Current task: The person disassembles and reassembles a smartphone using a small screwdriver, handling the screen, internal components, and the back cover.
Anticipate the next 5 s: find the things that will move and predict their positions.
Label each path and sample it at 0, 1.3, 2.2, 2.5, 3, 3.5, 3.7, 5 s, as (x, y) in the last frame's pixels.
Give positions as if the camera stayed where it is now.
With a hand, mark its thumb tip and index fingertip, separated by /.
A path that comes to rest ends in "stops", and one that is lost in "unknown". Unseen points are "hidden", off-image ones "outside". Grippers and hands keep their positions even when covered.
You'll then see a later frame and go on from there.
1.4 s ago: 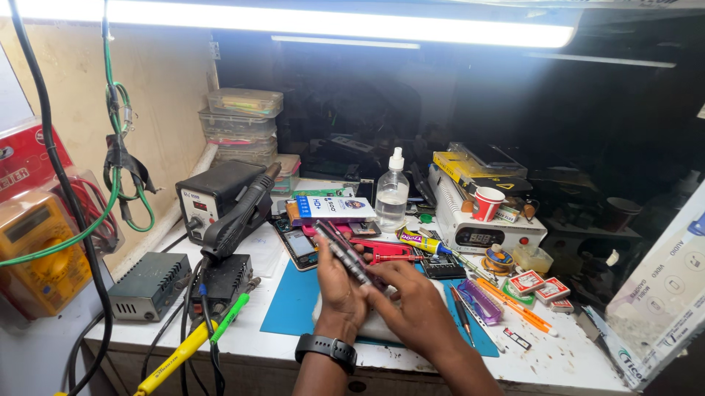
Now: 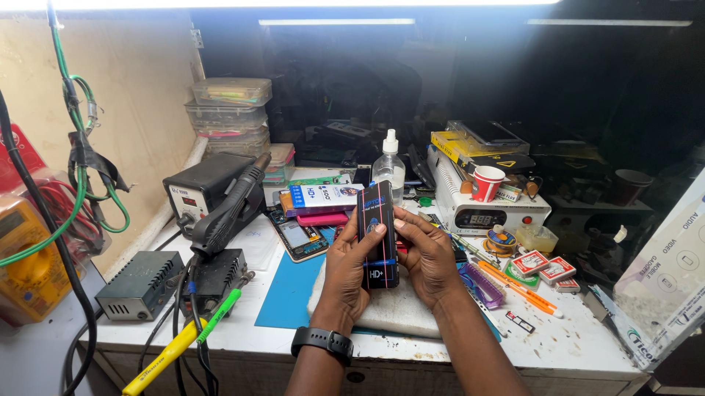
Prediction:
smartphone with printed screen film: (377, 234) (357, 231) (372, 229) stops
left hand: (382, 229)/(367, 204) (297, 230)/(328, 205) (319, 223)/(346, 197) (317, 225)/(344, 199) (318, 224)/(350, 200) (323, 224)/(351, 201) (321, 225)/(350, 202) (337, 220)/(353, 202)
right hand: (401, 225)/(391, 210) (383, 230)/(364, 228) (393, 223)/(373, 217) (369, 264)/(375, 213) (381, 239)/(372, 222) (400, 220)/(372, 225) (394, 224)/(371, 223) (403, 218)/(366, 227)

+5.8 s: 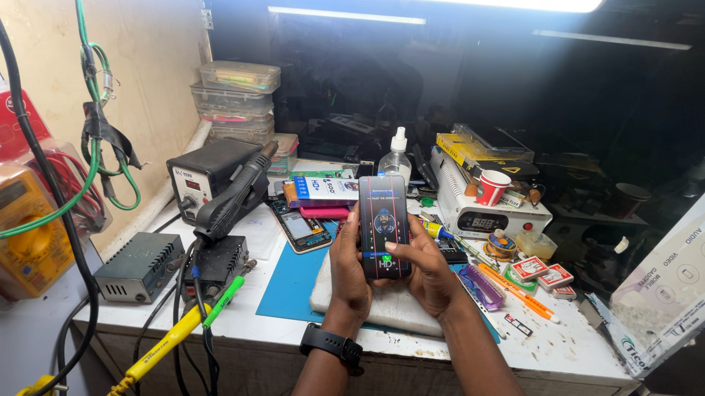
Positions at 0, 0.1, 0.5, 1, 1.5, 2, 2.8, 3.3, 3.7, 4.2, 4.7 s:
smartphone with printed screen film: (384, 227) (385, 227) (394, 228) (392, 229) (392, 227) (391, 228) (399, 228) (400, 229) (391, 228) stops
left hand: (347, 215)/(370, 199) (351, 218)/(368, 199) (379, 228)/(374, 202) (384, 233)/(373, 204) (382, 238)/(372, 203) (382, 239)/(369, 205) (394, 245)/(379, 202) (395, 245)/(380, 200) (387, 241)/(374, 203) (387, 236)/(375, 201) (381, 228)/(374, 203)
right hand: (387, 246)/(386, 211) (392, 241)/(385, 209) (398, 225)/(394, 215) (403, 223)/(392, 219) (399, 230)/(388, 217) (403, 226)/(387, 218) (407, 227)/(391, 221) (409, 224)/(393, 220) (399, 232)/(386, 217) (398, 230)/(387, 217) (399, 226)/(386, 219)

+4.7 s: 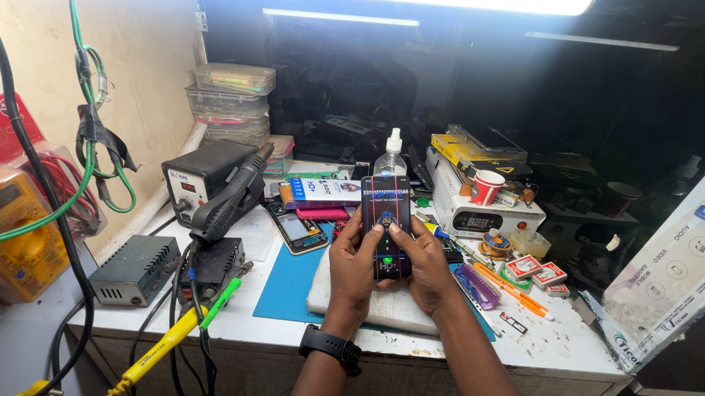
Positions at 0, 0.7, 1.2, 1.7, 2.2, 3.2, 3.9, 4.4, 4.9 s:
left hand: (377, 227)/(369, 203) (377, 241)/(369, 203) (373, 242)/(368, 203) (370, 240)/(365, 206) (373, 234)/(366, 205) (375, 238)/(369, 207) (367, 239)/(367, 207) (353, 225)/(365, 208) (352, 222)/(366, 208)
right hand: (394, 226)/(381, 218) (392, 231)/(381, 221) (390, 236)/(378, 220) (388, 237)/(378, 222) (388, 233)/(378, 221) (396, 227)/(379, 222) (391, 240)/(377, 220) (385, 258)/(376, 220) (386, 258)/(376, 219)

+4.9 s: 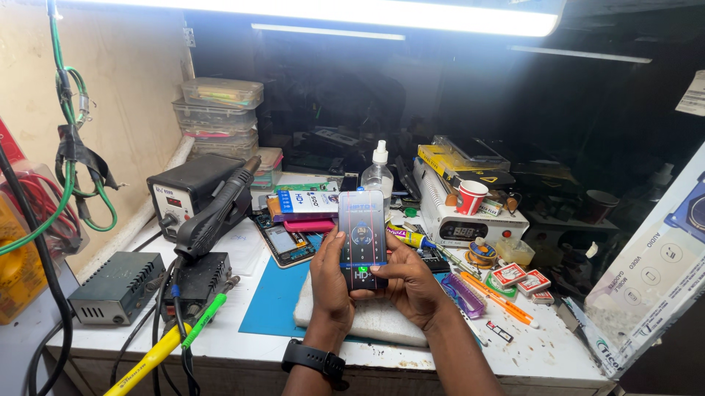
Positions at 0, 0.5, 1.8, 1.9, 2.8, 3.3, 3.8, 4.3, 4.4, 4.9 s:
left hand: (337, 233)/(352, 218) (341, 234)/(355, 220) (360, 245)/(368, 225) (359, 246)/(367, 225) (357, 255)/(366, 226) (340, 241)/(353, 219) (339, 242)/(352, 220) (336, 241)/(351, 221) (337, 241)/(352, 221) (383, 251)/(356, 217)
right hand: (372, 268)/(362, 229) (371, 259)/(363, 227) (379, 240)/(369, 235) (374, 244)/(368, 235) (376, 248)/(363, 232) (373, 268)/(358, 231) (372, 267)/(359, 231) (366, 281)/(359, 232) (363, 280)/(360, 233) (392, 235)/(359, 233)

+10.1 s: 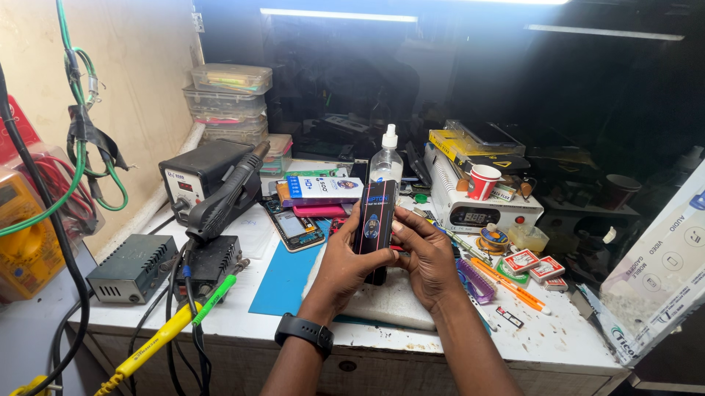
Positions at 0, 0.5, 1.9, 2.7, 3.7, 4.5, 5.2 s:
left hand: (394, 255)/(371, 204) (394, 256)/(375, 204) (399, 254)/(348, 192) (395, 255)/(358, 197) stops

